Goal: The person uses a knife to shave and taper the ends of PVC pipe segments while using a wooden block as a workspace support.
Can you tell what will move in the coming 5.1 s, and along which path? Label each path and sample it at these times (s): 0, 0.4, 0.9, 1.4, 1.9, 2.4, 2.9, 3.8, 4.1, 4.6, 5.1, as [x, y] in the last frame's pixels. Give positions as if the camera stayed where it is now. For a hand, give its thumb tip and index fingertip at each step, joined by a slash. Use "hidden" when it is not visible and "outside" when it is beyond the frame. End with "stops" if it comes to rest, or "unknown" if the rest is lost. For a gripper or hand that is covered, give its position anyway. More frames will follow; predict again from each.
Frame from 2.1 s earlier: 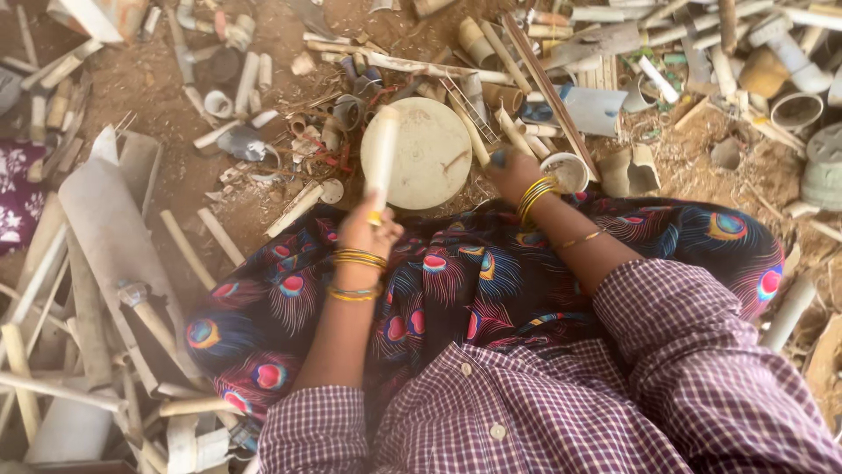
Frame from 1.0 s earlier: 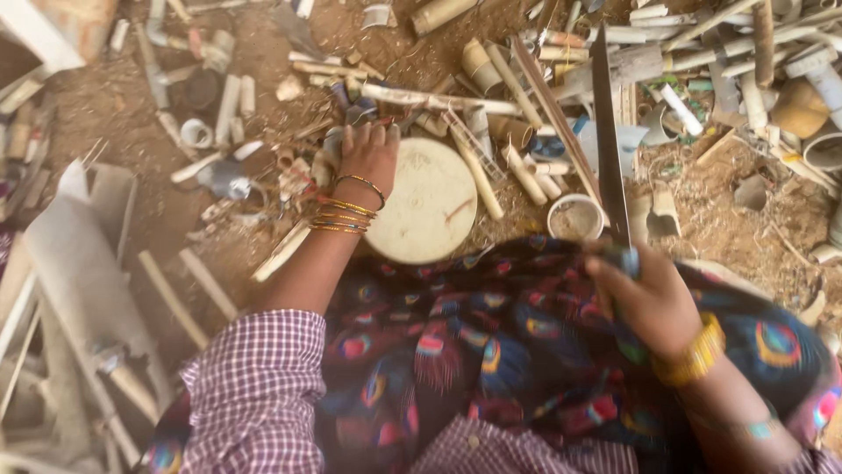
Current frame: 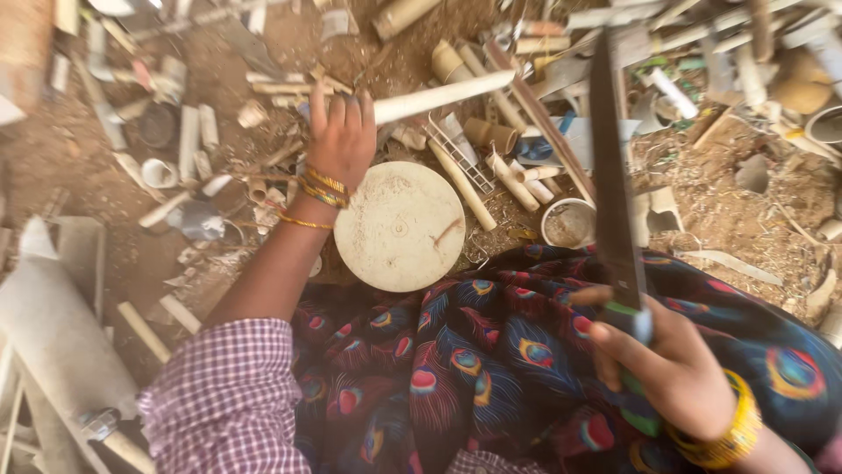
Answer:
long white PVC pipe with a flared broken end: [414, 103] [400, 167] [365, 302] [345, 303] [346, 304] [351, 295] [347, 310] [338, 307] [345, 300] stops
large knife with blue-green handle: [616, 217] [527, 273] [383, 307] [357, 325] [389, 293] [421, 253] [420, 254] [353, 333] [320, 363] [353, 349] [392, 294]
left hand: [371, 120]/[360, 100] [341, 207]/[338, 197] [328, 367]/[314, 326] [302, 349]/[295, 327] [303, 350]/[284, 327] [284, 341]/[283, 342] [273, 370]/[282, 338] [263, 342]/[286, 318] [253, 337]/[285, 312] [252, 345]/[283, 315] [279, 331]/[283, 319]
right hand: [601, 332]/[579, 302] [544, 375]/[550, 329] [403, 344]/[404, 329] [400, 353]/[400, 332] [404, 327]/[414, 311] [413, 290]/[428, 287] [421, 279]/[435, 279] [369, 378]/[371, 364] [354, 413]/[347, 412] [359, 397]/[362, 383] [395, 330]/[401, 318]

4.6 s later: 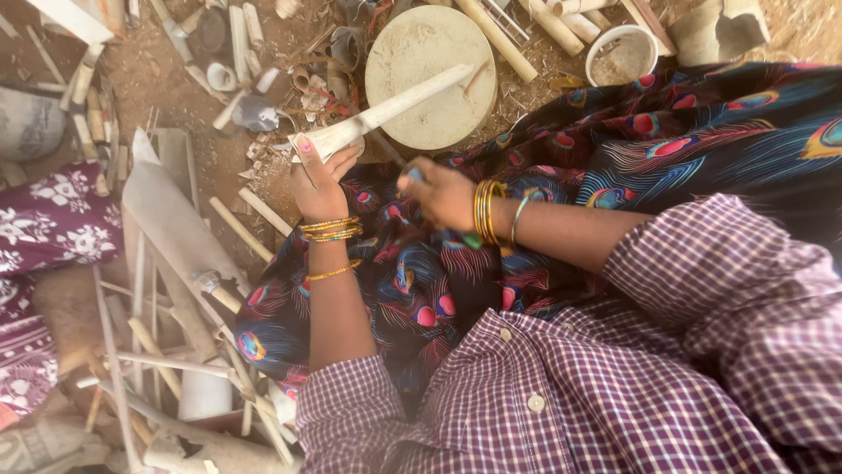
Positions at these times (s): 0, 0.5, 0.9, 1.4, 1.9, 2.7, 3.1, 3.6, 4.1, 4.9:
long white PVC pipe with a flared broken end: [383, 112] [383, 115] [378, 118] [353, 120] [355, 134] [349, 137] [360, 137] [356, 136] [350, 141] [348, 142]
large knife with blue-green handle: [388, 150] [429, 127] [435, 121] [448, 114] [408, 144] [397, 153] [405, 155] [378, 137] [418, 129] [432, 127]
left hand: [297, 141]/[325, 132] [320, 137]/[325, 134] [316, 134]/[324, 134] [348, 127]/[335, 128] [325, 131]/[324, 135] [323, 127]/[322, 137] [334, 132]/[328, 139] [327, 133]/[332, 138] [318, 131]/[327, 144] [315, 137]/[322, 145]
right hand: [396, 191]/[401, 189] [434, 161]/[441, 154] [439, 168]/[448, 158] [443, 143]/[455, 155] [432, 199]/[416, 173] [420, 188]/[414, 175] [437, 183]/[422, 171] [426, 188]/[430, 182] [423, 162]/[441, 166] [456, 196]/[452, 168]

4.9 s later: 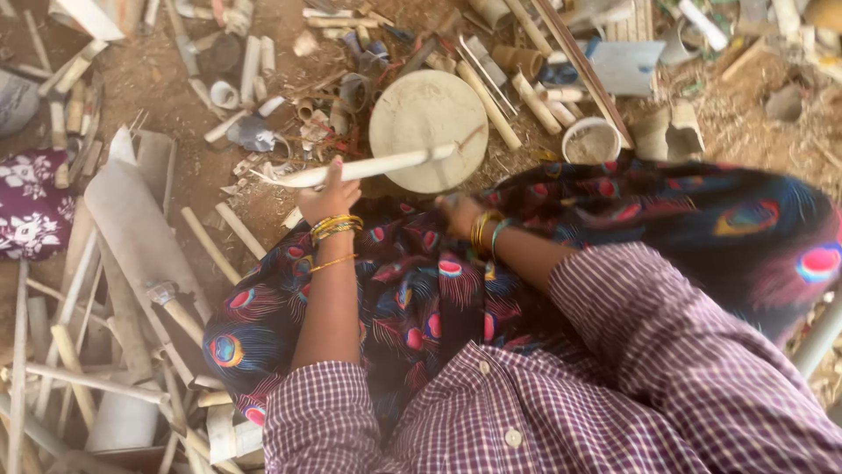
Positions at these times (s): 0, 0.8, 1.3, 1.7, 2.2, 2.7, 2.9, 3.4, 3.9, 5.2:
long white PVC pipe with a flared broken end: [364, 167] [366, 168] [372, 164] [376, 163] [380, 167] [382, 157] [390, 160] [386, 157] [371, 147] [382, 142]
large knife with blue-green handle: [435, 171] [434, 183] [454, 159] [450, 161] [410, 174] [439, 160] [426, 163] [462, 174] [414, 183] [448, 156]
left hand: [337, 157]/[339, 166] [344, 163]/[341, 167] [352, 168]/[343, 158] [361, 171]/[352, 158] [372, 166]/[363, 153] [384, 167]/[374, 152] [386, 165]/[377, 151] [378, 160]/[367, 150] [359, 163]/[349, 144] [370, 163]/[361, 150]
right hand: [446, 236]/[446, 210] [458, 249]/[453, 226] [441, 204]/[445, 218] [443, 205]/[450, 213] [427, 219]/[440, 214] [442, 219]/[455, 218] [430, 214]/[446, 216] [465, 207]/[472, 205] [438, 211]/[443, 212] [442, 227]/[454, 189]

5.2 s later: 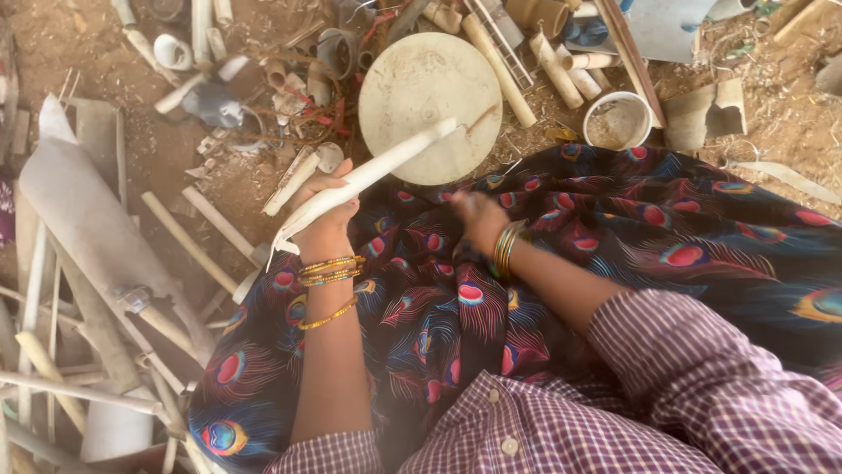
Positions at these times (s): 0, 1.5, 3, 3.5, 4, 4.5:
long white PVC pipe with a flared broken end: [368, 174] [380, 180] [380, 189] [387, 190] [377, 182] [376, 182]
large knife with blue-green handle: [443, 165] [430, 179] [430, 166] [472, 148] [459, 145] [420, 178]
left hand: [356, 200]/[344, 185] [374, 206]/[369, 191] [381, 205]/[363, 188] [395, 202]/[386, 190] [362, 185]/[343, 177] [376, 202]/[362, 188]
right hand: [441, 247]/[451, 202] [447, 206]/[458, 204] [453, 208]/[452, 217] [475, 186]/[471, 208] [463, 183]/[463, 198] [447, 210]/[449, 203]

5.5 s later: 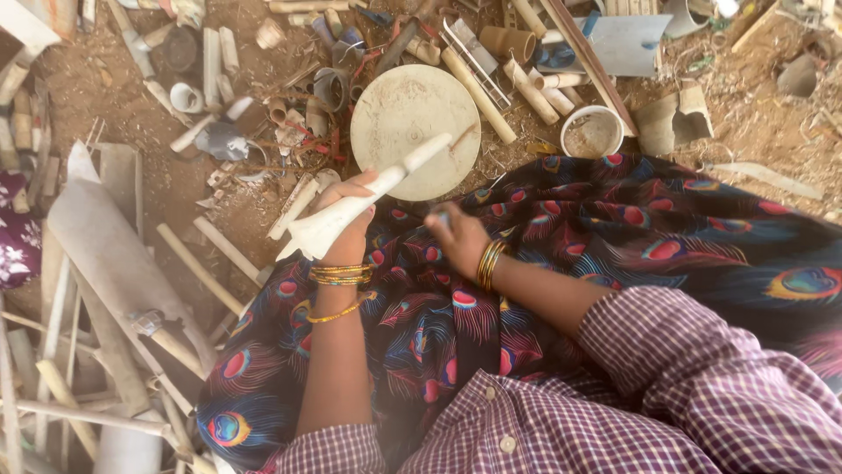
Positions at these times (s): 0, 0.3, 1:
large knife with blue-green handle: [421, 188] [450, 157] [451, 159]
right hand: [431, 208]/[439, 202] [449, 192]/[450, 215] [451, 187]/[458, 202]

